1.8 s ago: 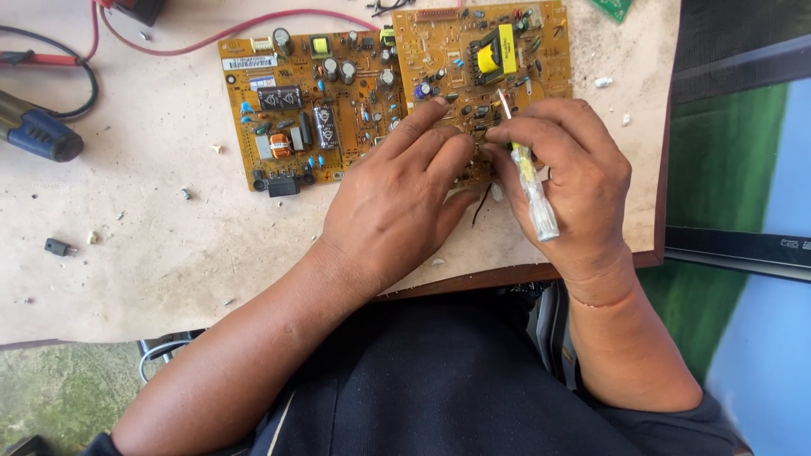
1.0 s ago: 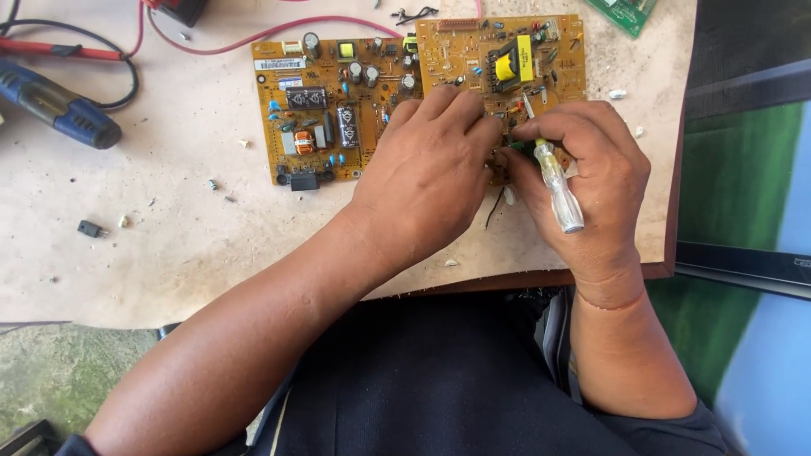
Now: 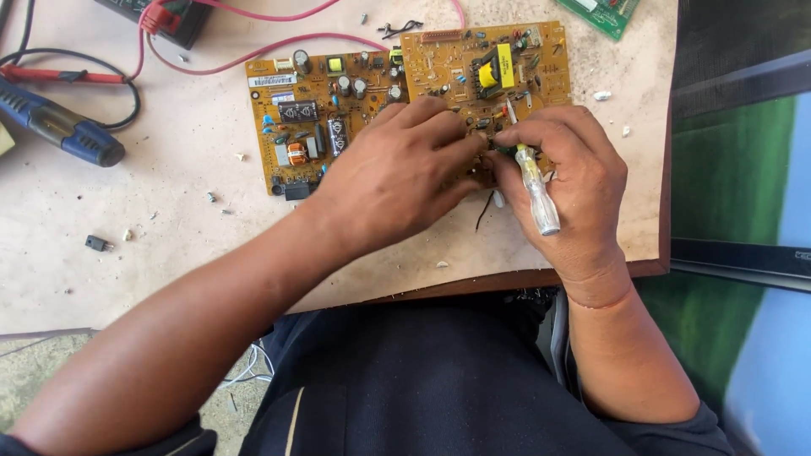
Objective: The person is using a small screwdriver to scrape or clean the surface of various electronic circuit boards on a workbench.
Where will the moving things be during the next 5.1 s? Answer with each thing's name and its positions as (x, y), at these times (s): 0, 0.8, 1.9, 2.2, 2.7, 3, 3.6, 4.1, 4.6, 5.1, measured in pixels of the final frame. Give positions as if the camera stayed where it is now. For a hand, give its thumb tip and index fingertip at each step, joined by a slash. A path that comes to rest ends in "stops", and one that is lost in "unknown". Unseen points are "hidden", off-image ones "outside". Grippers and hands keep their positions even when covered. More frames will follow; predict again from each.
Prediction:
clear-handled tester screwdriver: (531, 175) (537, 165) (519, 172) (515, 174) (512, 168) (514, 168) (543, 173) stops
left hand: (483, 183)/(474, 151) (464, 184)/(476, 133) (485, 191)/(467, 87) (485, 189)/(466, 87) (482, 191)/(465, 84) (483, 188)/(466, 85) (488, 199)/(479, 119) (485, 191)/(481, 124) (477, 177)/(484, 119) (466, 195)/(482, 128)
right hand: (496, 144)/(504, 136) (503, 142)/(507, 131) (486, 146)/(485, 135) (482, 145)/(484, 134) (485, 143)/(482, 134) (485, 141)/(482, 135) (517, 152)/(512, 131) (504, 157)/(511, 132) stops

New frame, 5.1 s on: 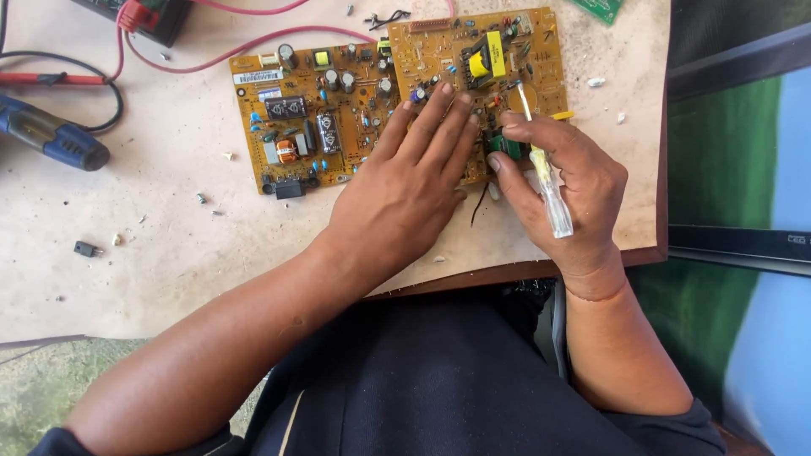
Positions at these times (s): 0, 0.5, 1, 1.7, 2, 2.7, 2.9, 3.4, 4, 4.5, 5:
clear-handled tester screwdriver: (542, 166) (611, 217) (573, 242) (546, 239) (549, 239) (596, 229) (629, 174) (640, 169) (731, 167) (635, 159) (537, 228)
circuit board with yellow and green transformers: (480, 95) (482, 94) (483, 94) (484, 96) (486, 95) (486, 95) (485, 92) (482, 88) (477, 89) (502, 74) (488, 101)
left hand: (463, 188)/(476, 119) (471, 183)/(479, 121) (486, 165)/(471, 137) (474, 190)/(476, 132) (480, 180)/(473, 135) (467, 181)/(485, 130) (463, 178)/(486, 128) (466, 171)/(465, 138) (461, 170)/(462, 139) (453, 138)/(453, 98) (417, 100)/(396, 63)
right hand: (497, 150)/(510, 128) (574, 191)/(571, 167) (536, 212)/(544, 198) (519, 215)/(515, 201) (524, 216)/(522, 199) (577, 214)/(563, 188) (574, 168)/(609, 137) (601, 170)/(612, 136) (657, 134)/(638, 151) (554, 159)/(589, 134) (469, 213)/(509, 195)

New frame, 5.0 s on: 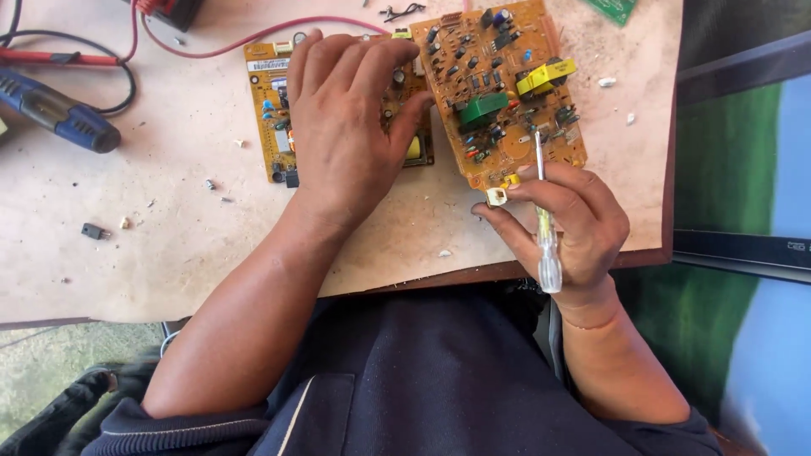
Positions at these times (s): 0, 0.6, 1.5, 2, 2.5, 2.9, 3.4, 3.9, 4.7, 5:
clear-handled tester screwdriver: (545, 223) (559, 210) (514, 216) (528, 213) stops
left hand: (431, 92)/(412, 53) (434, 172)/(453, 89) (451, 191)/(458, 91) stops
right hand: (477, 207)/(518, 190) (520, 182)/(512, 157) (477, 188)/(477, 181) (488, 185)/(488, 181) stops

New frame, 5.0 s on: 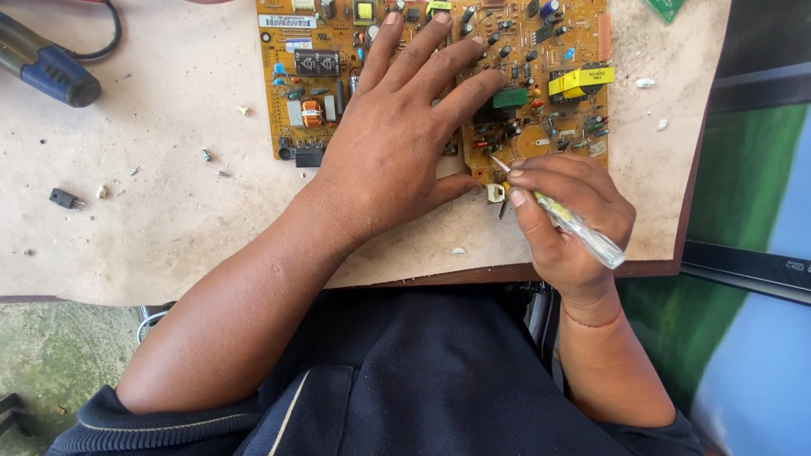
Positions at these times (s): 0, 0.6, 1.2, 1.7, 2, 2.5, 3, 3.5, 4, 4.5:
clear-handled tester screwdriver: (560, 214) (598, 198) (580, 194) (577, 209) stops
right hand: (520, 182)/(515, 179) (556, 164)/(558, 157) (543, 163)/(543, 155) (541, 172)/(540, 169) (542, 172)/(542, 169) (539, 171)/(536, 166) (538, 170)/(534, 164) (539, 169)/(535, 163) (541, 172)/(537, 166) (543, 167)/(541, 158)

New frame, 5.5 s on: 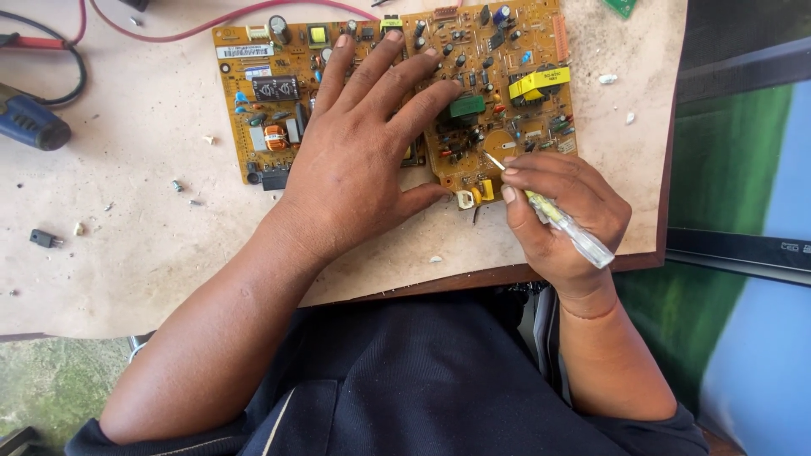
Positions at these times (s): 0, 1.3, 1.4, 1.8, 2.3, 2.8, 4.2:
clear-handled tester screwdriver: (551, 212) (546, 222) (542, 225) (536, 234) (536, 237) (538, 233) (718, 197)
right hand: (510, 180)/(507, 178) (510, 192)/(511, 187) (507, 193)/(509, 188) (506, 199)/(499, 194) (503, 205)/(497, 200) (505, 202)/(501, 195) (661, 201)/(634, 196)

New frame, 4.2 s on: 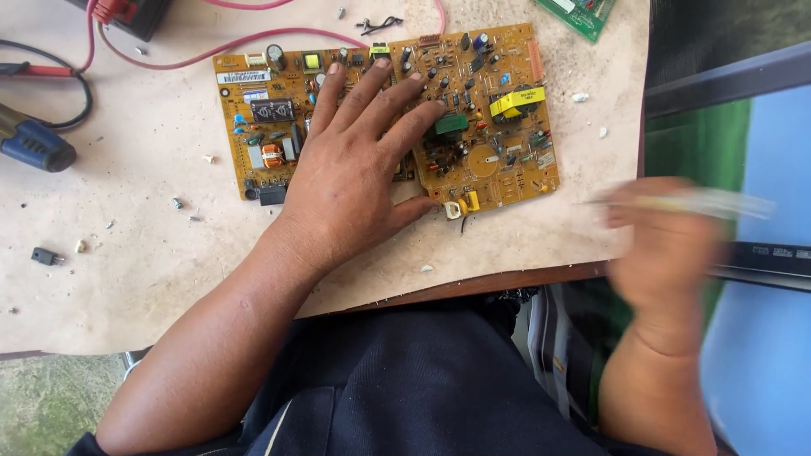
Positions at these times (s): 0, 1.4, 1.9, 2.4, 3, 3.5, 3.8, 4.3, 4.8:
clear-handled tester screwdriver: (684, 203) (603, 213) (583, 212) (569, 213) (585, 212) (608, 213) stops
circuit board with yellow and green transformers: (474, 119) (474, 119) (474, 119) (478, 121) (544, 82) (584, 74) (586, 71) (586, 77) (578, 78)
small white glue blob: hidden hidden hidden hidden hidden (590, 153) (591, 152) (554, 149) hidden
left hand: (437, 209)/(442, 105) (443, 235)/(490, 125) (423, 167)/(488, 122) (454, 151)/(459, 158) (525, 154)/(473, 35) (569, 151)/(581, 92) (599, 179)/(587, 136) (549, 159)/(555, 144) (506, 138)/(486, 37)
right hand: (635, 208)/(609, 203) (583, 200)/(578, 171) (530, 204)/(559, 171) (507, 208)/(544, 180) (532, 188)/(562, 180) (568, 167)/(589, 167) (577, 179)/(595, 167) (575, 173)/(594, 168) (572, 179)/(590, 176)

